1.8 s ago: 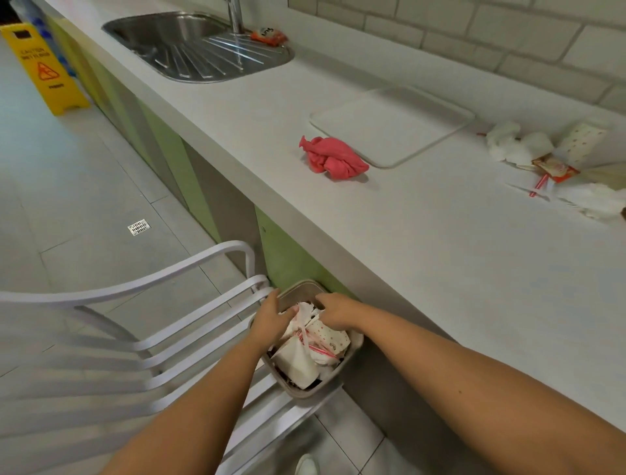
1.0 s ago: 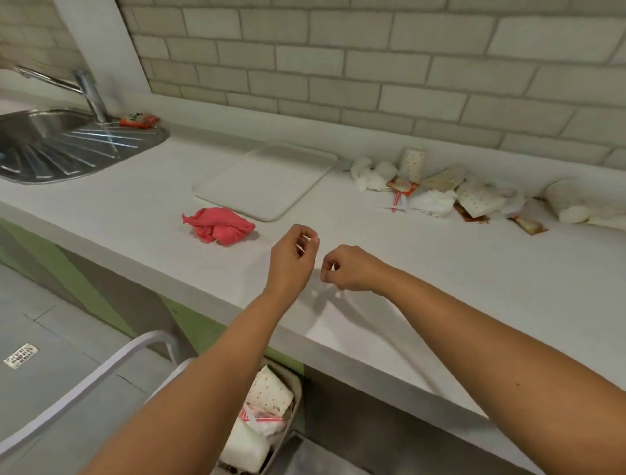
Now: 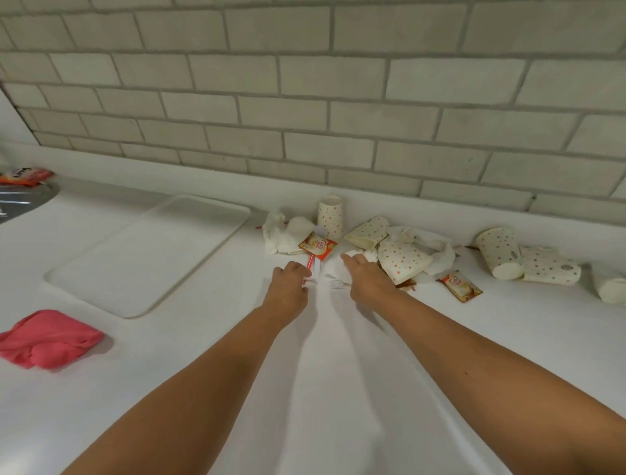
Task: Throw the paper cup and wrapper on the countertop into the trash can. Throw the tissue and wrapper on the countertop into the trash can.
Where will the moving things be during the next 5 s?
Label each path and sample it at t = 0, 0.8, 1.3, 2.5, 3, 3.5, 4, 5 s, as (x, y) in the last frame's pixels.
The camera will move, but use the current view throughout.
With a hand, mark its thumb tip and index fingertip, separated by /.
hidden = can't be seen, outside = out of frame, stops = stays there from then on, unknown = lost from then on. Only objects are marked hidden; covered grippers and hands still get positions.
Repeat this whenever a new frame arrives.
white tissue with plastic fork: (341, 267) (340, 262) (312, 259) outside outside outside stops
flattened polka-dot paper cup: (403, 261) (403, 261) (403, 257) (29, 410) outside outside stops
left hand: (302, 281)/(308, 268) (337, 253)/(332, 246) (320, 252)/(321, 253) outside outside outside (66, 452)/(68, 467) (272, 248)/(273, 239)
right hand: (360, 284)/(344, 250) (349, 257)/(351, 270) (397, 264)/(419, 267) (47, 403)/(62, 413) outside outside (69, 442)/(81, 440) (313, 244)/(323, 238)

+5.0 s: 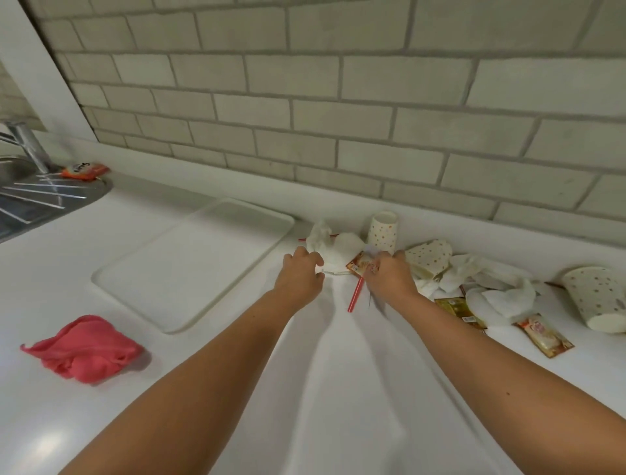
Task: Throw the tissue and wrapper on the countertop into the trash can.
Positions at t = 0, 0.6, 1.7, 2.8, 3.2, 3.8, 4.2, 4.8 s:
crumpled tissue with red straw: (320, 240) (325, 251) (333, 235) (239, 325) (4, 428) outside outside outside
orange wrapper with napkin and red straw: (360, 264) (367, 262) (335, 266) (266, 299) (19, 402) outside outside outside
left hand: (320, 269)/(321, 257) (324, 265)/(317, 266) (325, 245)/(322, 247) (234, 350)/(239, 363) (47, 436)/(38, 456) outside outside outside
right hand: (366, 268)/(375, 260) (376, 278)/(384, 262) (336, 267)/(349, 262) (293, 297)/(286, 298) (98, 379)/(79, 398) outside outside outside

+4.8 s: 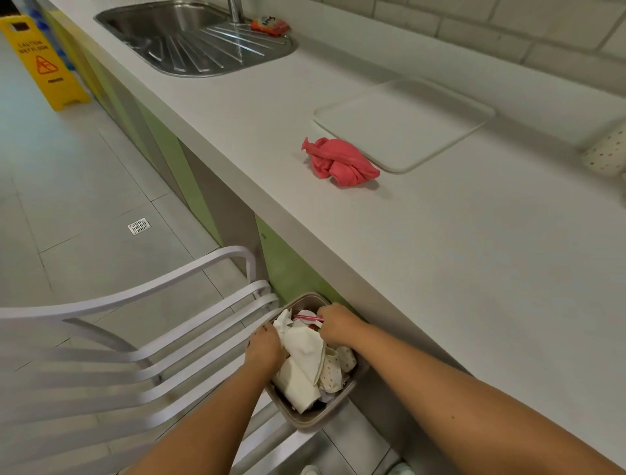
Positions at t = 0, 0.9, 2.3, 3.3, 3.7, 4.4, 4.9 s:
crumpled tissue with red straw: (284, 325) (287, 376) hidden hidden hidden hidden hidden
orange wrapper with napkin and red straw: (311, 323) (318, 338) stops
gold foil wrapper: outside outside outside outside outside outside (551, 174)
orange and cream sachet: outside outside outside outside outside outside (576, 204)
round white plastic lid: outside outside outside outside outside outside (554, 215)
white plastic fork with small tissue: outside outside hidden outside outside outside (480, 179)
left hand: (280, 340)/(268, 326) (410, 260)/(402, 264) outside outside outside (593, 196)/(603, 197) (470, 196)/(469, 200)
right hand: (327, 324)/(320, 318) (418, 258)/(416, 259) outside outside outside outside (553, 185)/(554, 163)

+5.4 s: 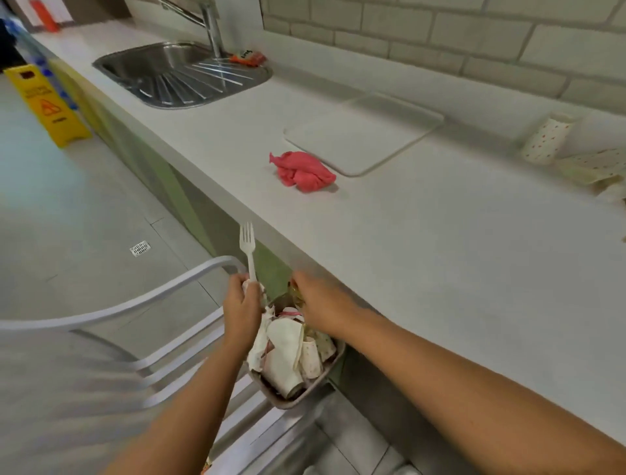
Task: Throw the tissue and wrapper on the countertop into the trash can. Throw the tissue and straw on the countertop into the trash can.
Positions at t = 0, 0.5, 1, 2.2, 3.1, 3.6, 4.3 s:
gold foil wrapper: (295, 292) (310, 325) hidden hidden hidden hidden hidden
orange and cream sachet: (415, 250) (359, 303) (313, 347) (313, 347) hidden hidden hidden
white plastic fork with small tissue: (250, 260) (259, 308) (289, 305) hidden hidden hidden hidden
left hand: (254, 284)/(259, 283) (262, 337)/(265, 330) (283, 344)/(291, 331) (292, 280)/(298, 271) (605, 239)/(602, 234) outside (624, 210)/(615, 212)
right hand: (305, 303)/(294, 287) (318, 328)/(311, 303) (286, 305)/(284, 290) (309, 307)/(312, 310) (625, 269)/(618, 275) outside outside

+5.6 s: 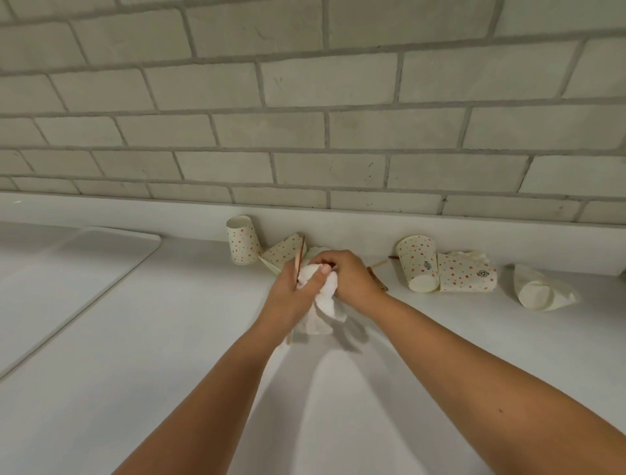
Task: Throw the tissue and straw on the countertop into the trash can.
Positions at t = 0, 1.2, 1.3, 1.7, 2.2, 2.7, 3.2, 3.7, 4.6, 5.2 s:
large white tissue with wooden stick: (321, 292) (279, 312) (275, 312) (272, 317) (282, 320) (276, 329) (222, 352) (152, 406) outside outside
red straws with wrapper and wooden stick: (377, 277) (351, 274) (346, 272) (340, 283) (347, 308) (354, 323) (297, 329) (242, 385) hidden hidden
left hand: (329, 260)/(317, 261) (268, 278)/(269, 279) (266, 279)/(267, 281) (262, 281)/(262, 282) (272, 283)/(272, 284) (266, 289)/(265, 289) (210, 309)/(210, 309) (146, 350)/(149, 348) outside outside
right hand: (320, 274)/(305, 272) (354, 275)/(353, 271) (360, 261)/(354, 260) (345, 272)/(351, 276) (379, 320)/(373, 307) (377, 330)/(383, 331) (324, 324)/(322, 325) (298, 366)/(289, 363) outside outside

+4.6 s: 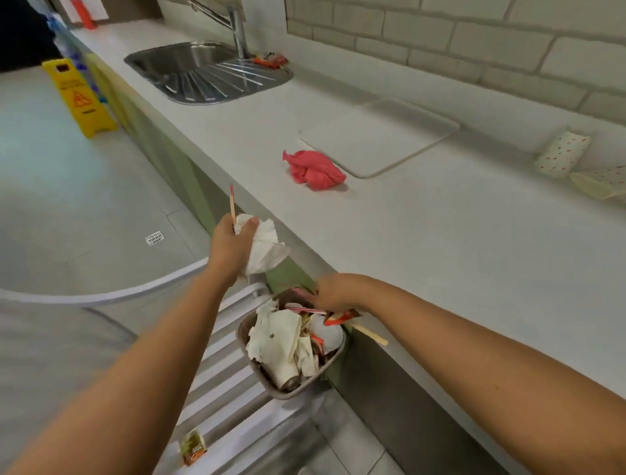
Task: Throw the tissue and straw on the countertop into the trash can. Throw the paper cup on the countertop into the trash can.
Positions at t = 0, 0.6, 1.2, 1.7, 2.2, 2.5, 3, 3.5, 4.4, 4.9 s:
large white tissue with wooden stick: (261, 246) (235, 288) (243, 302) (259, 307) (290, 327) (283, 351) (290, 366) stops
red straws with wrapper and wooden stick: (338, 318) (304, 368) (312, 366) stops
left hand: (252, 214)/(252, 221) (221, 260)/(220, 261) (230, 274)/(229, 277) (249, 277)/(249, 281) (269, 296)/(275, 301) (271, 322)/(269, 317) (281, 344)/(279, 345) (289, 316)/(288, 301) (280, 300)/(286, 273) (384, 230)/(385, 206)
right hand: (316, 300)/(329, 309) (299, 348)/(295, 347) (287, 322)/(283, 323) (280, 300)/(287, 300) (280, 323)/(275, 311) (284, 345)/(276, 325) (297, 348)/(290, 342) (274, 303)/(281, 312) (295, 348)/(283, 321) (389, 258)/(384, 265)

